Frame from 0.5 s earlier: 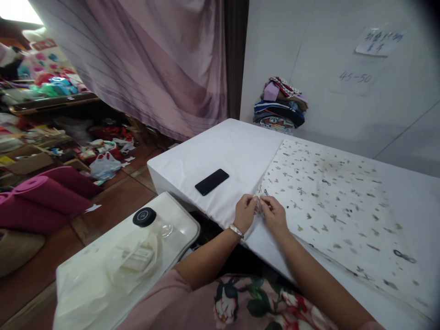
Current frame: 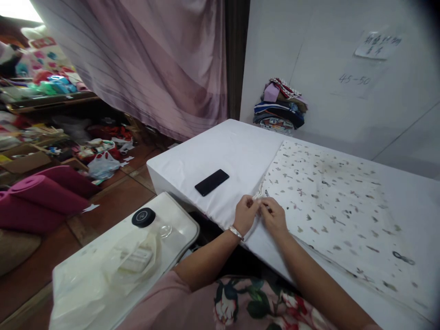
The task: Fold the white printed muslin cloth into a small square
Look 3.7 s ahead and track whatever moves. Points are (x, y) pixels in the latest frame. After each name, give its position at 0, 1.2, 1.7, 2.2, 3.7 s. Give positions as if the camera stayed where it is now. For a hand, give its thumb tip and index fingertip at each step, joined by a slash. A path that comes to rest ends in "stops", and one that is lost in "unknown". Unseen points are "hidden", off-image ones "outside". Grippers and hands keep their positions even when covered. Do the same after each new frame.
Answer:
white printed muslin cloth: (329, 199) (316, 184) (316, 184) (316, 184) (312, 182)
right hand: (261, 204)/(257, 205) (266, 190)/(261, 192) stops

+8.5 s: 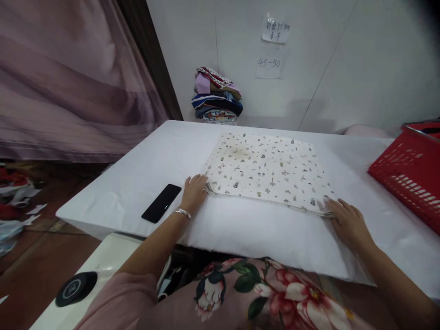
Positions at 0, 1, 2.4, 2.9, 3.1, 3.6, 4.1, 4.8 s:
left hand: (205, 189)/(211, 182) (259, 193)/(260, 195) (267, 197)/(268, 199) (266, 197)/(268, 198) (263, 197)/(266, 195) (260, 195)/(261, 194) (261, 197)/(259, 201) (260, 197)/(260, 200)
right hand: (332, 216)/(324, 201) (274, 197)/(269, 195) (277, 201)/(270, 198) (277, 198)/(270, 196) (278, 197)/(271, 195) (278, 197)/(272, 195) (273, 198)/(267, 194) (263, 198)/(258, 195)

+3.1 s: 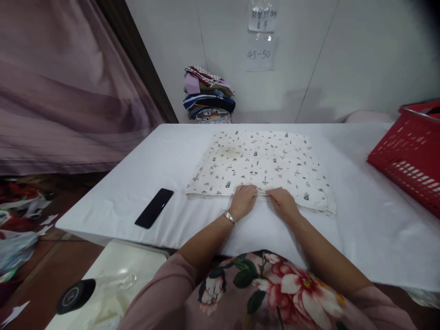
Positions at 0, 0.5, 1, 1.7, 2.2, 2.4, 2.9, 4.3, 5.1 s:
white printed muslin cloth: (261, 163) (262, 163) (262, 163) (262, 165) (259, 169) (261, 171) (260, 169) (246, 166) (247, 167)
left hand: (255, 196)/(258, 194) (252, 194)/(253, 193) (253, 196)/(252, 200) (252, 196)/(253, 199) (249, 195)/(253, 197) (245, 194)/(251, 195) (198, 190)/(203, 186) (232, 193)/(233, 194) (226, 192)/(229, 194)
right hand: (270, 195)/(264, 193) (270, 195)/(265, 193) (265, 196)/(259, 192) (256, 197)/(251, 194) (258, 198)/(250, 196) (257, 199)/(249, 195) (256, 196)/(252, 193) (255, 192)/(253, 194) (255, 196)/(251, 190)

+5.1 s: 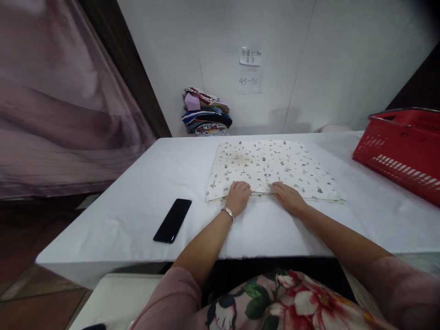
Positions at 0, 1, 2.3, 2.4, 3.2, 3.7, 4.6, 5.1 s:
right hand: (275, 193)/(269, 189) (275, 192)/(268, 190) (267, 194)/(262, 194) (267, 194)/(262, 194) (267, 194)/(263, 195) (267, 195)/(263, 196) (266, 192)/(262, 191) (269, 193)/(265, 197)

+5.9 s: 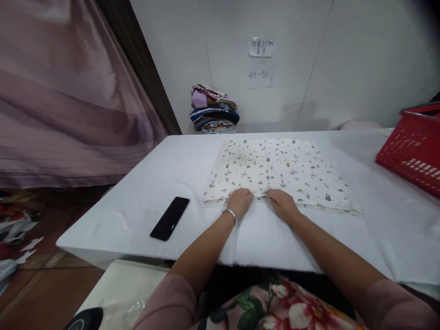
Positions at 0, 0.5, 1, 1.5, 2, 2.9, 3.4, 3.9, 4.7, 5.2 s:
left hand: (252, 199)/(253, 199) (251, 197)/(252, 198) (250, 196)/(252, 197) (255, 200)/(254, 197) (254, 198)/(253, 198) (262, 200)/(262, 200) (262, 198)/(262, 199) (262, 198)/(263, 199) (263, 198)/(265, 197) (260, 194)/(262, 195)
right hand: (270, 197)/(264, 198) (268, 199)/(263, 198) (265, 199)/(263, 199) (267, 198)/(264, 200) (266, 199)/(262, 199) (271, 199)/(267, 200) (271, 200)/(267, 201) (273, 200)/(267, 198) (274, 198)/(270, 195) (276, 194)/(275, 196)

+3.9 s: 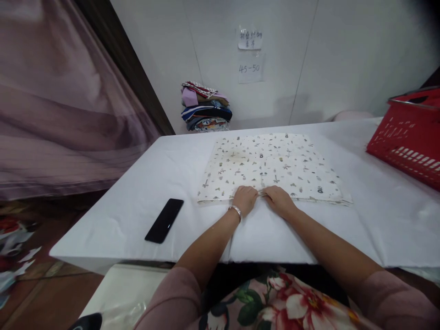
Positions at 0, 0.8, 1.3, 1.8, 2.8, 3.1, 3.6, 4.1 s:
right hand: (266, 196)/(261, 195) (268, 194)/(263, 192) (270, 190)/(269, 192) (271, 195)/(265, 197) (270, 196)/(264, 196) (276, 202)/(266, 199) (348, 194)/(349, 200) (342, 195)/(348, 197)

